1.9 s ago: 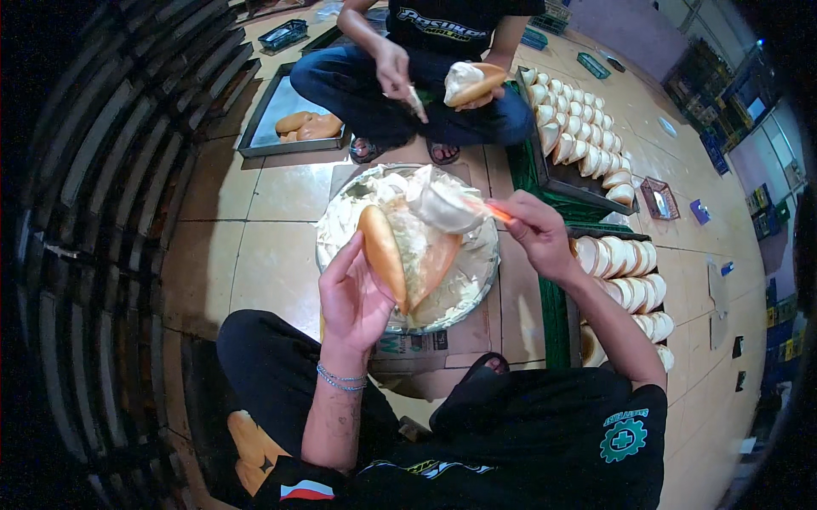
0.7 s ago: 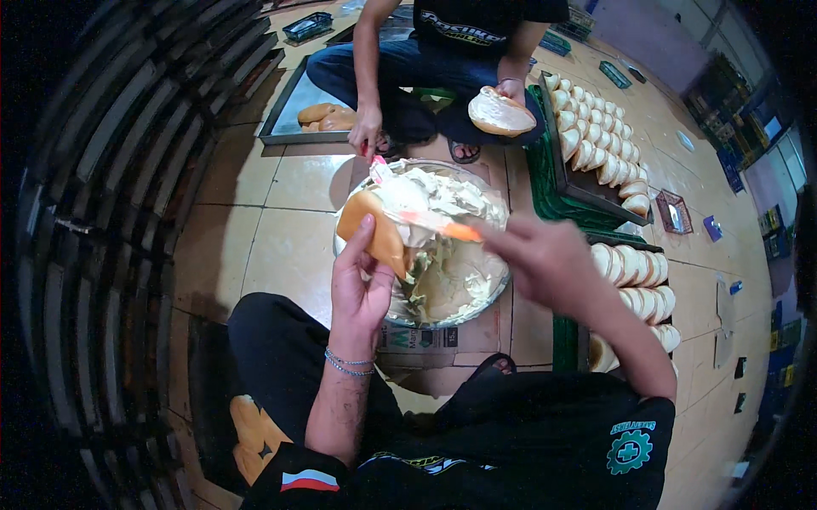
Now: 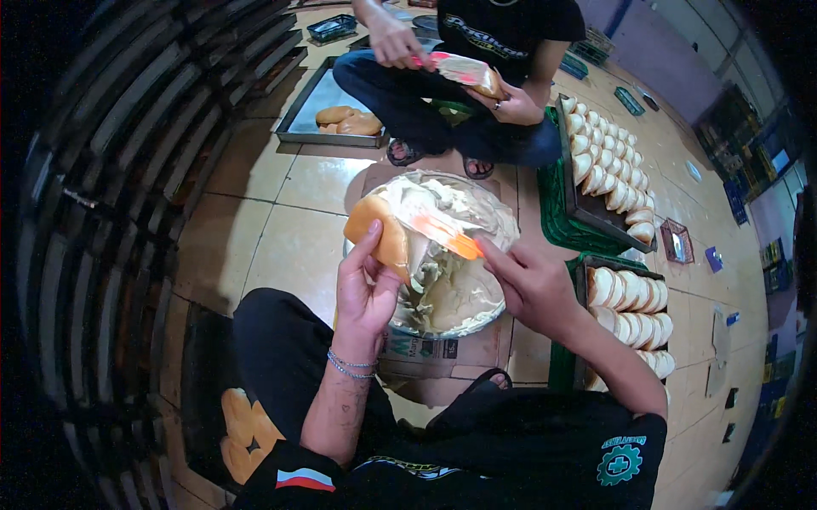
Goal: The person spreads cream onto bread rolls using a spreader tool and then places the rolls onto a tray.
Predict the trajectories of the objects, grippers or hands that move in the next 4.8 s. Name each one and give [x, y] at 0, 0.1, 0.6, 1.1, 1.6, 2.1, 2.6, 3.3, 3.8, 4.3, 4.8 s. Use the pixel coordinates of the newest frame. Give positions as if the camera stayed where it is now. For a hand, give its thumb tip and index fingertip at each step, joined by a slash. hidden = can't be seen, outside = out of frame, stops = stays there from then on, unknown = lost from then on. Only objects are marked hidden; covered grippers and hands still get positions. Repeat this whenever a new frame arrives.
folded bread roll with cream: [386, 229] [373, 226] [410, 227] [396, 222] [431, 274] [416, 262] [390, 247] [427, 285] [420, 279] [388, 252] [413, 267]
orange spatula: [447, 237] [454, 248] [478, 237] [434, 283] [499, 197] [516, 255] [489, 320] [559, 289] [485, 279] [435, 317] [485, 269]
left hand: [370, 226]/[390, 213] [366, 227]/[375, 212] [434, 246]/[398, 197] [409, 241]/[385, 197] [411, 274]/[425, 242] [398, 250]/[420, 237] [358, 237]/[383, 225] [409, 278]/[424, 260] [410, 266]/[423, 256] [379, 239]/[394, 233] [404, 252]/[415, 246]
right hand: [496, 270]/[479, 243] [506, 280]/[491, 252] [502, 260]/[482, 250] [496, 325]/[477, 293] [535, 223]/[524, 216] [551, 270]/[540, 255] [512, 346]/[508, 326] [571, 317]/[569, 303] [545, 309]/[523, 283] [485, 346]/[466, 318] [513, 291]/[507, 272]

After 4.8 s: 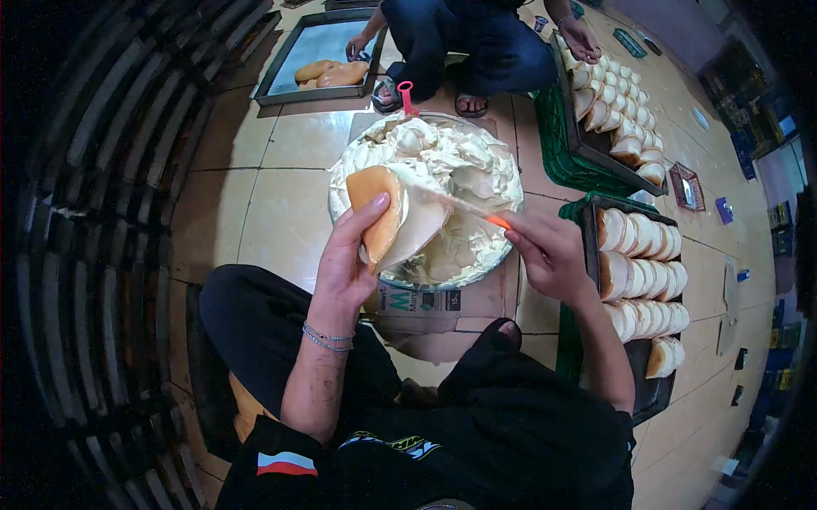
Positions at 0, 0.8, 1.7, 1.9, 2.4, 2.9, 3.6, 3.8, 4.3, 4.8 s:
folded bread roll with cream: [393, 214] [393, 205] [391, 208] [394, 214] [378, 205] [474, 218] [652, 362] [652, 360] [660, 356] [674, 389]
orange spatula: [475, 210] [463, 223] [478, 195] [477, 207] [494, 216] [501, 220] [510, 224] stops
left hand: [380, 198]/[395, 191] [418, 219]/[387, 173] [424, 229]/[394, 174] [422, 231]/[395, 178] [375, 209]/[369, 180] [473, 234]/[459, 201] [522, 300]/[529, 250] [499, 280]/[503, 227] [455, 257]/[448, 209] [545, 308]/[549, 282]
right hand: [511, 234]/[501, 213] [480, 258]/[464, 245] [497, 235]/[488, 219] [503, 245]/[494, 226] [524, 232]/[521, 221] [507, 262]/[549, 186] [643, 374]/[675, 377] [643, 369]/[673, 374] [647, 371]/[674, 385] [650, 388]/[671, 390]

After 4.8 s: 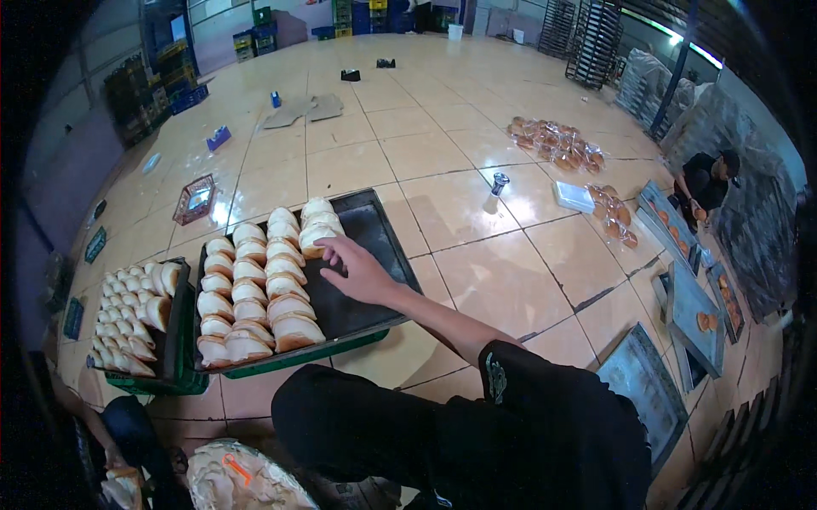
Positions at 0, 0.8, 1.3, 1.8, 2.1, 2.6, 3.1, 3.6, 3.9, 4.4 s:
left hand: [280, 445]/[261, 442] outside outside outside outside outside outside outside outside outside
right hand: [326, 273]/[321, 244] [242, 317]/[230, 305] [196, 489]/[198, 499] outside outside outside outside outside outside outside

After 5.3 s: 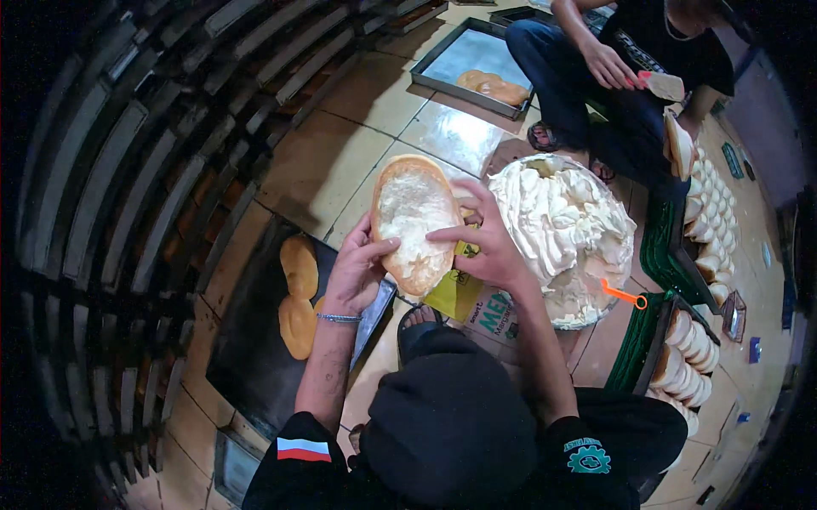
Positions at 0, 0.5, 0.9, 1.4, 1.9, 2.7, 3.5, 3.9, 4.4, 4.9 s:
orange spatula: [619, 293] [619, 293] [619, 293] [613, 290] [608, 288] [604, 265] [624, 260] [623, 247] [618, 257] [621, 239]
oval bread roll, later folded with cream: [416, 223] [422, 211] [425, 213] [408, 195] [473, 213] [468, 237] [506, 236] [555, 257] [552, 247] [555, 257]
left hand: [398, 241]/[389, 207] [402, 240]/[401, 205] [404, 230]/[403, 212] [374, 198]/[387, 186] [435, 204]/[449, 204] [429, 234]/[444, 227] [467, 225]/[487, 223] [520, 226]/[546, 229] [520, 223]/[545, 219] [535, 247]/[541, 235]
right hand: [454, 251]/[435, 232] [449, 224]/[445, 233] [447, 226]/[455, 208] [538, 213]/[559, 192] [613, 302]/[615, 302] [609, 277]/[603, 284] [631, 272]/[619, 282] [635, 270]/[628, 254] [641, 275]/[640, 255] [645, 261]/[639, 248]

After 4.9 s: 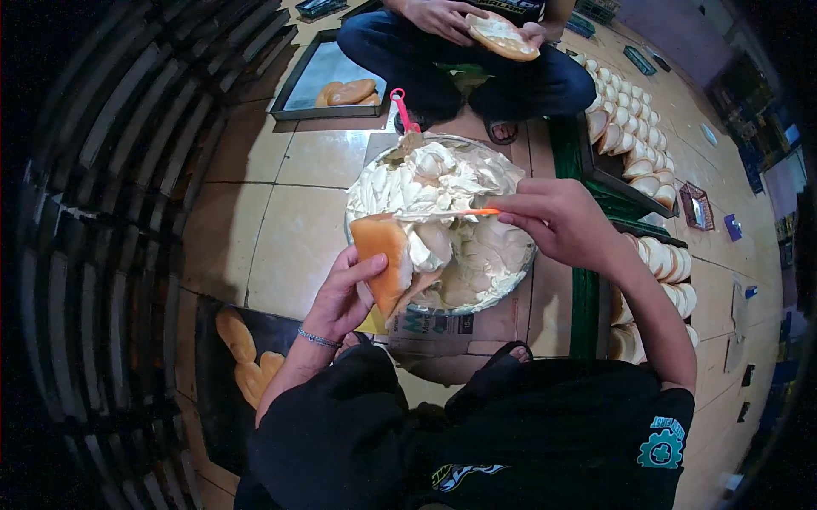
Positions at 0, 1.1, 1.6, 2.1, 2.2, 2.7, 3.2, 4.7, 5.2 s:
orange spatula: [457, 213] [419, 227] [405, 239] [450, 197] [472, 198] [534, 221] [528, 228] [453, 223] [385, 278]
oval bread roll, later folded with cream: [400, 259] [326, 221] [352, 229] [338, 239] [345, 248] [335, 265] [368, 268] [392, 264] [346, 228]
left hand: [375, 257]/[388, 238] [327, 233]/[326, 210] [369, 237]/[340, 198] [351, 244]/[338, 214] [335, 245]/[337, 225] [316, 259]/[326, 247] [343, 258]/[355, 245] [371, 253]/[389, 242] [331, 217]/[352, 207]
right hand: [510, 221]/[498, 209] [479, 254]/[464, 227] [447, 269]/[433, 246] [503, 226]/[494, 209] [527, 213]/[523, 205] [557, 227]/[561, 228] [560, 237]/[557, 244] [518, 226]/[496, 210] [467, 292]/[439, 272]

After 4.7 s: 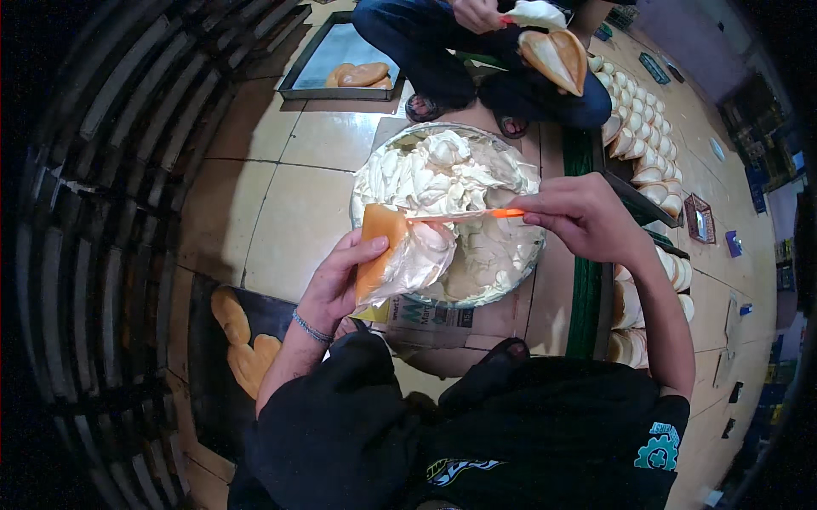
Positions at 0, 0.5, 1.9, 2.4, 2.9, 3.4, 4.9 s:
orange spatula: [475, 214] [403, 267] [481, 184] [464, 221] [435, 215] [418, 231] [502, 262]
oval bread roll, later folded with cream: [400, 252] [353, 213] [370, 232] [368, 246] [363, 224] [356, 214] [379, 239]
left hand: [379, 239]/[398, 229] [339, 200]/[360, 191] [362, 224]/[364, 201] [344, 231]/[368, 208] [386, 232]/[343, 192] [378, 223]/[346, 184] [375, 238]/[376, 209]
right hand: [532, 222]/[512, 204] [476, 286]/[449, 264] [508, 230]/[491, 213] [520, 241]/[501, 215] [472, 247]/[450, 241] [459, 283]/[444, 248] [534, 303]/[526, 277]

